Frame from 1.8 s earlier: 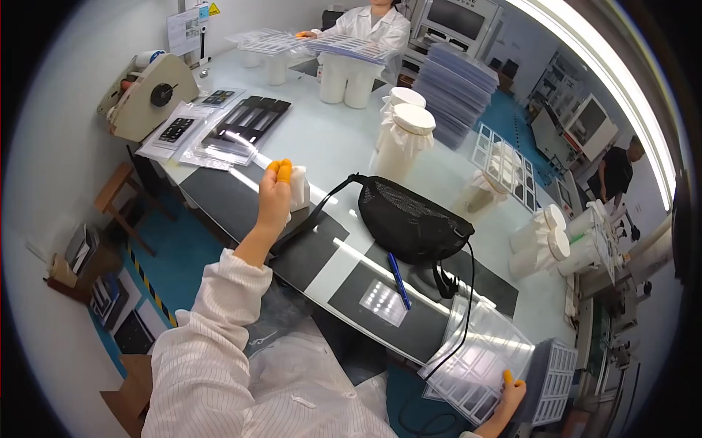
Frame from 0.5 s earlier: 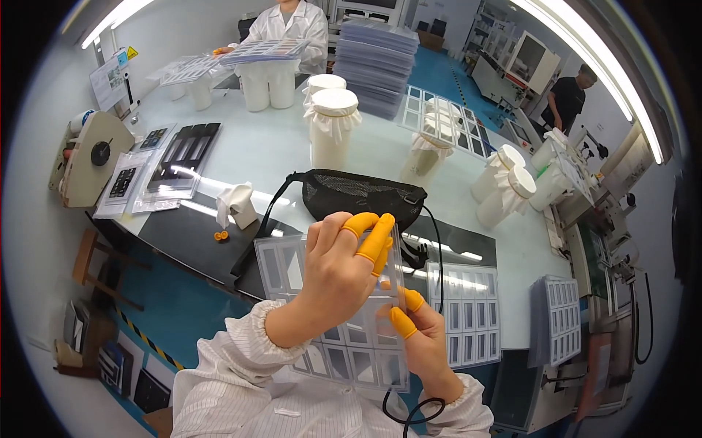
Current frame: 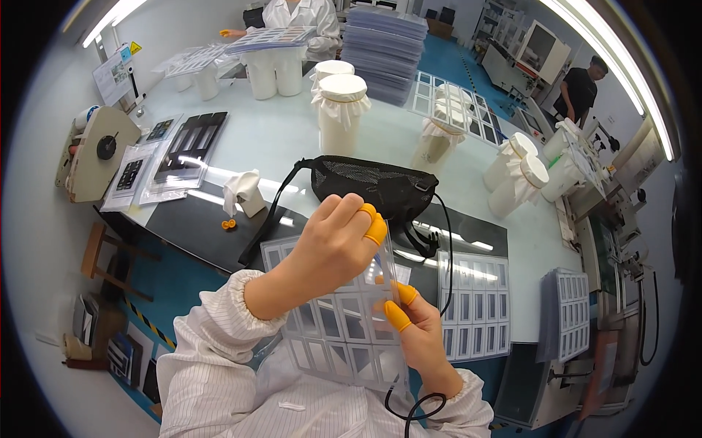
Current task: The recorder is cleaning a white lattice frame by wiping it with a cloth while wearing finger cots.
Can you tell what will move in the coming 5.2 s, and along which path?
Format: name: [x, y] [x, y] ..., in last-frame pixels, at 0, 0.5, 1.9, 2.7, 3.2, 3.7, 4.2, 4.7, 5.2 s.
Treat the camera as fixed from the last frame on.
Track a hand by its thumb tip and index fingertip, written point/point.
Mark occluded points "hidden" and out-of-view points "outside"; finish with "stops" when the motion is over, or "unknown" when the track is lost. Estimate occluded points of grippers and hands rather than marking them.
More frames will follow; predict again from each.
clear panel with white lattice: [335, 315] [315, 312] [319, 322] [306, 325] [320, 243] [375, 182] [383, 206] [415, 145] [356, 263]
translucent lattice-printed backing sheet: [339, 319] [328, 322] [475, 309] stops
clear protective film: [335, 312] [315, 310] [319, 322] [312, 339] [275, 330] [258, 336] hidden hidden hidden
left hand: [369, 239]/[371, 222] [313, 319]/[311, 311] [331, 343]/[329, 328] [316, 367]/[305, 365] [262, 377]/[256, 373] [259, 371]/[255, 369] [254, 284]/[281, 273] [363, 305]/[344, 307] [340, 216]/[303, 172]
right hand: [390, 305]/[384, 283] [363, 302]/[353, 294] [414, 290]/[398, 277] [360, 282]/[358, 283] [400, 183]/[391, 183] [492, 147]/[480, 137] [517, 170]/[502, 160] [376, 194]/[427, 194] [465, 250]/[477, 251]

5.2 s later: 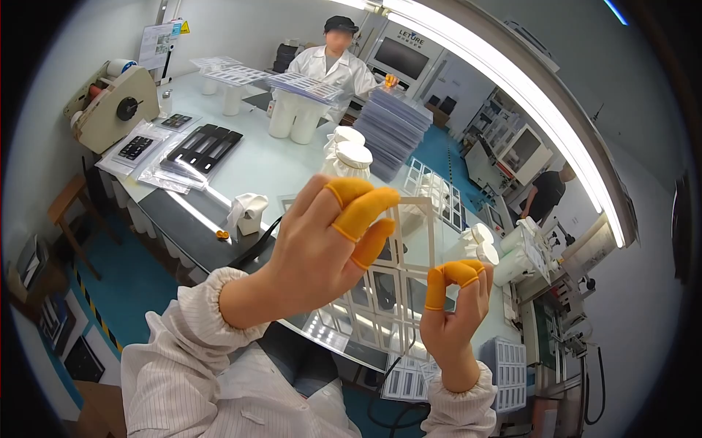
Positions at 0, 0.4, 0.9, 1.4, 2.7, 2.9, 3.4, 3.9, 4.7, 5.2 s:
clear panel with white lattice: [371, 274] [374, 272] [384, 252] [501, 166] [532, 152] [528, 153] [509, 164] [514, 179] [494, 237] [463, 250]
clear protective film: [371, 274] [374, 267] [383, 257] [207, 329] hidden hidden hidden hidden hidden hidden
left hand: [386, 235]/[382, 206] [389, 213]/[400, 198] [381, 281]/[367, 274] [201, 354]/[198, 359] [205, 362]/[205, 361] [208, 363]/[209, 362] [264, 300]/[265, 294] [351, 246]/[358, 231] [333, 292]/[331, 288] [322, 288]/[321, 288]
right hand: [439, 274]/[447, 274] [425, 286]/[437, 284] [476, 251]/[474, 251] [606, 198]/[606, 186] [654, 205]/[655, 186] [645, 217]/[651, 192] [639, 222]/[637, 206] [627, 228]/[619, 226] [582, 290]/[582, 279] [560, 313]/[560, 309]

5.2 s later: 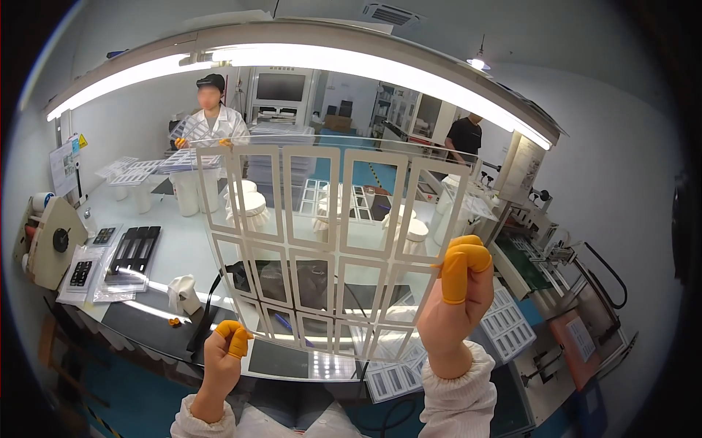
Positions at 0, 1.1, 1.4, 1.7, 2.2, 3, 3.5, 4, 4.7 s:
clear panel with white lattice: [324, 252] [358, 244] [366, 240] [371, 237] [367, 234] [353, 222] [337, 192] [338, 202] [335, 203]
left hand: [243, 333]/[245, 333] [256, 353]/[251, 349] [267, 367]/[258, 359] [268, 366]/[259, 358] [268, 362]/[257, 355] [325, 307]/[314, 310] [331, 217]/[335, 226] [332, 215]/[332, 227] [324, 224]/[323, 239]
right hand: [452, 263]/[452, 259] [487, 252]/[481, 240] [497, 253]/[493, 237] [502, 249]/[497, 233] [501, 243]/[495, 228] [405, 233]/[400, 228] [414, 349]/[413, 343] [414, 362]/[417, 356] [479, 327]/[496, 318]

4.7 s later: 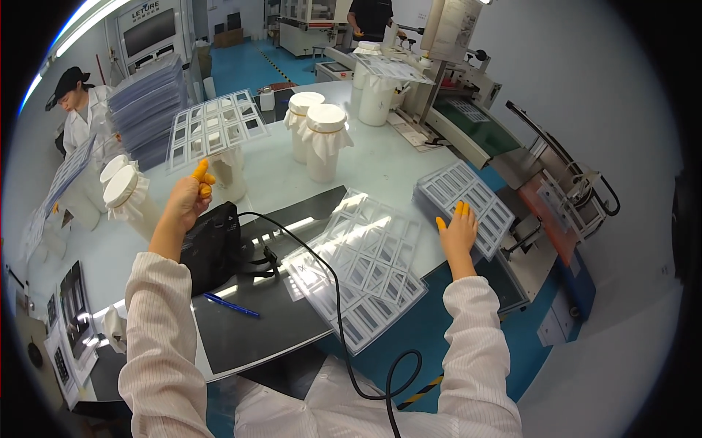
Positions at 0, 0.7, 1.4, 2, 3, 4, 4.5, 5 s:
clear panel with white lattice: [467, 205] [424, 170] [211, 391] [231, 387] [225, 387] [229, 398] [221, 406] [197, 361]
translucent lattice-printed backing sheet: [467, 207] [421, 174] [188, 406] [222, 395] [340, 242] [456, 242] stops
clear protective film: hidden [425, 170] [221, 383] [240, 379] [232, 381] [239, 388] [229, 397] [239, 405]
left hand: [203, 163]/[210, 181] [251, 309]/[260, 314] [200, 319]/[181, 307] [219, 321]/[211, 317] [238, 389]/[229, 385] [253, 397]/[243, 387] [253, 403]/[239, 395] outside
right hand: [446, 217]/[463, 203] [503, 191]/[481, 183] [253, 354]/[247, 358] [262, 357]/[256, 359] [423, 238]/[405, 231] [279, 297]/[267, 292] [225, 344]/[224, 344] [187, 263]/[192, 272]

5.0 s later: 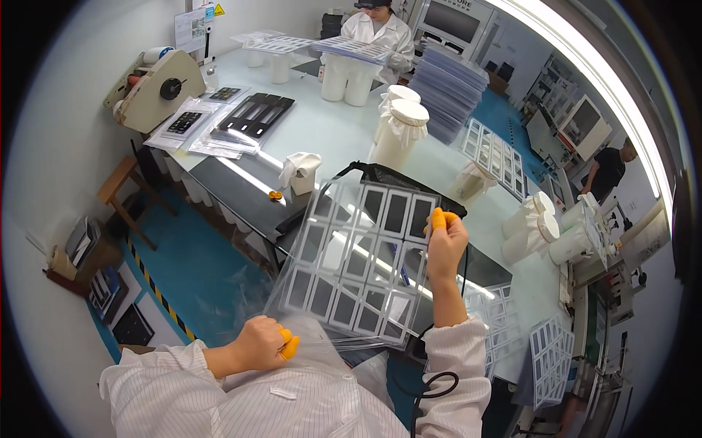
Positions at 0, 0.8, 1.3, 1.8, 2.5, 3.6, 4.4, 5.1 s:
clear panel with white lattice: [362, 261] [455, 214] [476, 199] [490, 164] [445, 228] [586, 112] [607, 121] [607, 140]
clear protective film: [313, 312] [251, 306] hidden hidden hidden hidden hidden hidden
clear protective film: hidden hidden hidden [490, 164] [449, 214] [249, 296] [263, 301] hidden
left hand: [294, 346]/[277, 347] [302, 212]/[327, 225] [397, 224]/[401, 210] [450, 275]/[454, 251] [469, 151]/[480, 141] [221, 302]/[225, 310] [262, 345]/[259, 348] [292, 305]/[293, 303]
right hand: [439, 211]/[433, 219] [552, 195]/[545, 187] [563, 188]/[565, 180] [510, 196]/[526, 205] [512, 240]/[521, 237] unknown

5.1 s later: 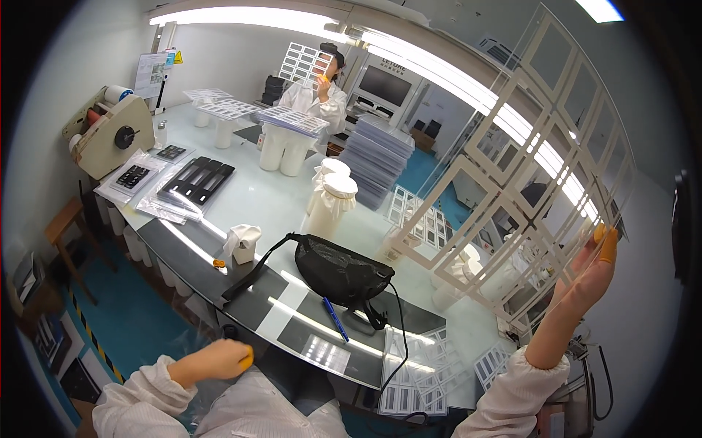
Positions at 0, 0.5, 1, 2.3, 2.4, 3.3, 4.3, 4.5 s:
clear panel with white lattice: [521, 197] [524, 211] [501, 229] [475, 275] [462, 275] [451, 257] [452, 254] [455, 259]
white wiping cloth: [241, 240] [241, 240] [241, 240] [241, 240] [241, 240] [246, 236] [268, 305] [262, 297]
left hand: [246, 366]/[246, 364] [371, 294]/[374, 276] [359, 321]/[359, 310] [334, 346]/[336, 336] [335, 342]/[337, 333] [255, 221]/[251, 222] [273, 290]/[265, 285] [265, 278]/[261, 277]
right hand: [612, 241]/[606, 231] [607, 255]/[601, 246] [588, 283]/[590, 270] [560, 322]/[562, 307] [555, 318]/[558, 303] [537, 286]/[538, 274] [545, 298]/[547, 283] [545, 297]/[547, 284]

